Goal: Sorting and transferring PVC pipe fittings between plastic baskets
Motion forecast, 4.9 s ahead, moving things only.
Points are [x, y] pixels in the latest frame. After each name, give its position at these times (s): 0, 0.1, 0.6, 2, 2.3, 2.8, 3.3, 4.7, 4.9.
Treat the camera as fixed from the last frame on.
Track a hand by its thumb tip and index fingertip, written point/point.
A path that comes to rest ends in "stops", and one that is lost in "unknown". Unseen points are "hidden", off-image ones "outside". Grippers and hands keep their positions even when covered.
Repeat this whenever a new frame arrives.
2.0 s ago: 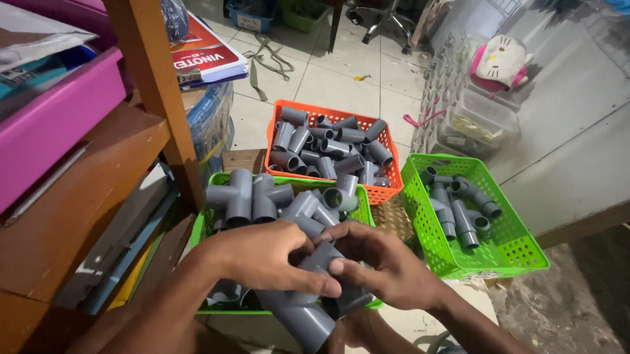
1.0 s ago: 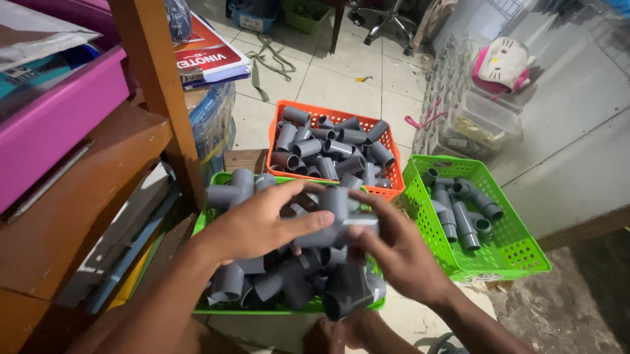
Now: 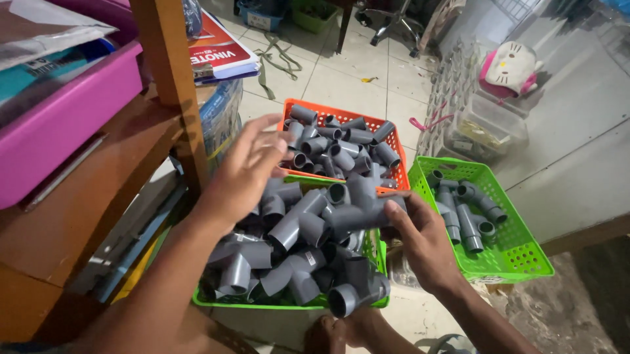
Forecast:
gray PVC tee fitting: [364, 209] [368, 197] [343, 229] [354, 235] stops
gray PVC tee fitting: [480, 199] [480, 199] [480, 199] [471, 191] [478, 186] [425, 171] [363, 222] [303, 196] [321, 222]
short gray PVC pipe piece: [498, 215] [498, 215] [498, 215] hidden hidden [447, 148] [377, 188] [362, 168] hidden
short gray PVC pipe piece: hidden hidden hidden hidden hidden [389, 154] hidden [300, 152] [322, 158]
left hand: [282, 146]/[284, 121] [275, 141]/[279, 120] [306, 166]/[309, 151] [317, 177]/[324, 162] [318, 176]/[325, 161] [333, 181]/[336, 157] [355, 226]/[344, 191] [308, 181]/[302, 171] [322, 206]/[318, 204]
right hand: [390, 205]/[377, 197] [388, 208]/[385, 194] [363, 269]/[362, 234] [477, 206]/[476, 190] [477, 198]/[489, 183] [434, 182]/[423, 174] [364, 234]/[351, 221] [397, 201]/[412, 170] [390, 207]/[394, 171]

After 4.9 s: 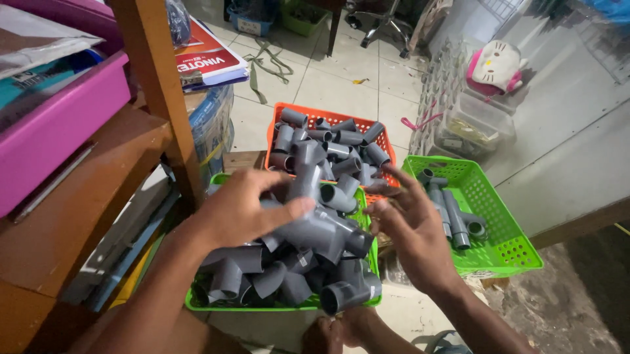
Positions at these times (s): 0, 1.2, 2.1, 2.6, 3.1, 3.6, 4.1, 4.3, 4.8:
gray PVC tee fitting: [307, 222] [332, 222] [359, 215] [359, 188] [314, 215] [276, 230] [247, 246] [247, 246] [244, 251]
short gray PVC pipe piece: [309, 159] [293, 215] [301, 159] stops
left hand: [310, 207]/[307, 205] [326, 214]/[327, 190] [273, 145]/[284, 129] [269, 144]/[280, 132] [257, 135]/[269, 126] [265, 141]/[278, 138] [271, 146]/[284, 147] stops
right hand: [377, 205]/[382, 170] [357, 231]/[345, 202] [385, 205]/[371, 202] [375, 213]/[382, 184] [334, 244]/[335, 213] [308, 264]/[287, 246] [284, 278]/[262, 255] [284, 281]/[261, 255] [282, 295]/[254, 257]

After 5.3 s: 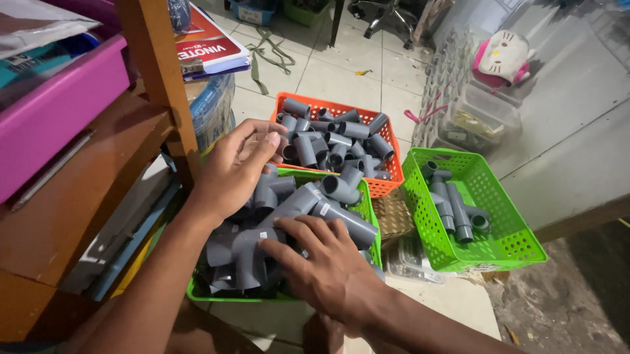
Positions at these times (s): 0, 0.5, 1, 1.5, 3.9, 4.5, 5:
gray PVC tee fitting: [246, 248] [318, 183] [272, 217] [286, 219] [296, 216] stops
gray PVC tee fitting: hidden hidden hidden [187, 223] hidden hidden [248, 216]
left hand: [275, 137]/[288, 137] [273, 135]/[284, 135] [281, 143]/[290, 142] [299, 157]/[310, 154] unknown
right hand: [286, 263]/[263, 242] [344, 201]/[348, 173] [300, 233]/[293, 205] [293, 250]/[286, 225] [347, 229]/[339, 205] [361, 219]/[354, 196] [366, 212]/[362, 189]

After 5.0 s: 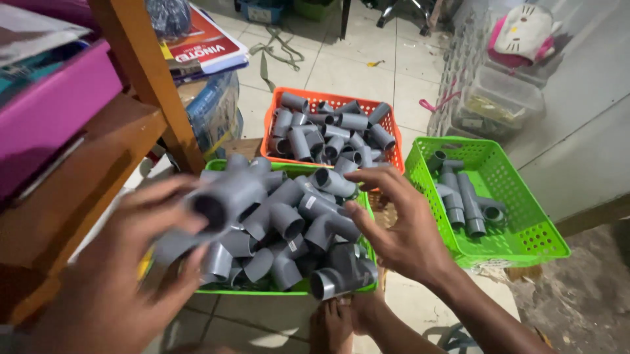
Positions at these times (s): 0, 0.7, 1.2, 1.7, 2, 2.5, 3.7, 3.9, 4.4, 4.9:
gray PVC tee fitting: [212, 208] [294, 162] [297, 168] [298, 176] stops
gray PVC tee fitting: [471, 204] [471, 204] [471, 204] [471, 204] [471, 204] [469, 195] [503, 143] [438, 135] [309, 125] [274, 116]
short gray PVC pipe piece: [475, 228] [475, 228] [475, 228] [475, 228] [475, 228] hidden [522, 186] [477, 182] [367, 142] [367, 97]
short gray PVC pipe piece: hidden hidden hidden hidden hidden hidden [494, 101] [409, 86] [263, 104] [224, 104]
left hand: [198, 256]/[196, 223] [284, 174]/[305, 138] [288, 155]/[296, 156] [294, 164]/[301, 158] [281, 146]/[294, 150] [277, 144]/[291, 147] [278, 129]/[291, 123] [321, 134]/[319, 80] [295, 110]/[284, 104] [241, 99]/[238, 107]
right hand: [347, 204]/[345, 180] [321, 219]/[320, 177] [318, 208]/[323, 167] [341, 181]/[348, 148] [459, 152]/[463, 147] [464, 216]/[472, 186] [530, 172]/[503, 146] [481, 157]/[444, 128] [360, 97]/[336, 111] [377, 83]/[373, 95]

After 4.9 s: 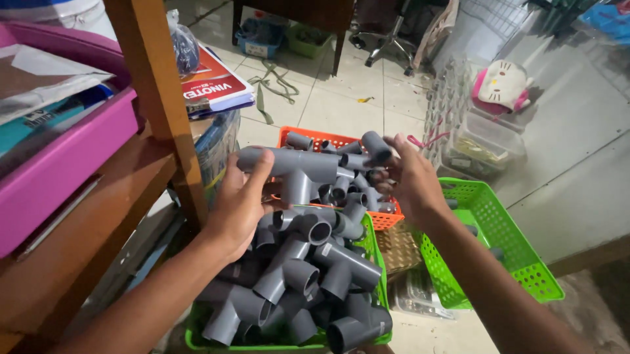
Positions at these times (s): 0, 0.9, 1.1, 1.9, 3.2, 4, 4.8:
gray PVC tee fitting: [298, 170] [380, 178] [389, 186] [301, 256] [260, 271] [349, 263] [249, 271]
short gray PVC pipe piece: [377, 148] [336, 150] stops
short gray PVC pipe piece: [250, 158] [301, 146] [332, 196] stops
left hand: [266, 152]/[259, 158] [292, 129]/[286, 124] [281, 133]/[282, 127] [263, 165]/[274, 160] [253, 174]/[265, 174] [257, 174]/[266, 173] [245, 171]/[257, 167]
right hand: [391, 139]/[383, 146] [411, 167]/[405, 178] [419, 175]/[415, 183] [340, 283]/[331, 251] [276, 299]/[273, 261] [375, 300]/[373, 265] [264, 300]/[228, 275]

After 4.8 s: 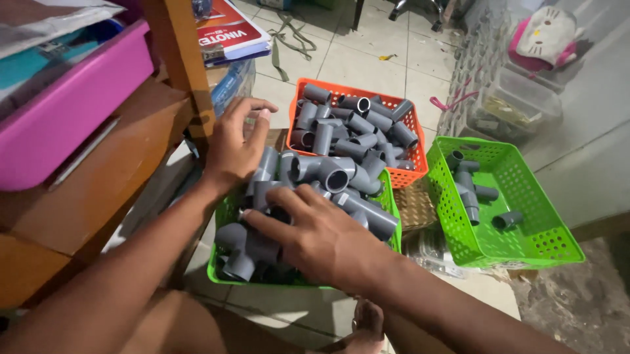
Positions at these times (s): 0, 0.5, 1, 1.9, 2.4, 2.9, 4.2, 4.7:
gray PVC tee fitting: [469, 191] [469, 191] [469, 191] [473, 186] [526, 158] [419, 155] [320, 95] [323, 103]
short gray PVC pipe piece: hidden hidden hidden hidden [556, 144] [440, 124] [428, 137] [428, 145]
left hand: [264, 114]/[276, 112] [271, 123]/[281, 122] [270, 112]/[281, 111] [261, 106]/[274, 103] [290, 89]/[302, 85] [404, 170]/[407, 116] [321, 85]/[302, 115] [327, 89]/[319, 114]
right hand: [282, 239]/[247, 212] [300, 228]/[288, 177] [475, 190]/[481, 170] [467, 207]/[465, 179] [519, 164]/[526, 151] [414, 173]/[403, 144] [430, 137]/[429, 139] [416, 152]/[427, 141]

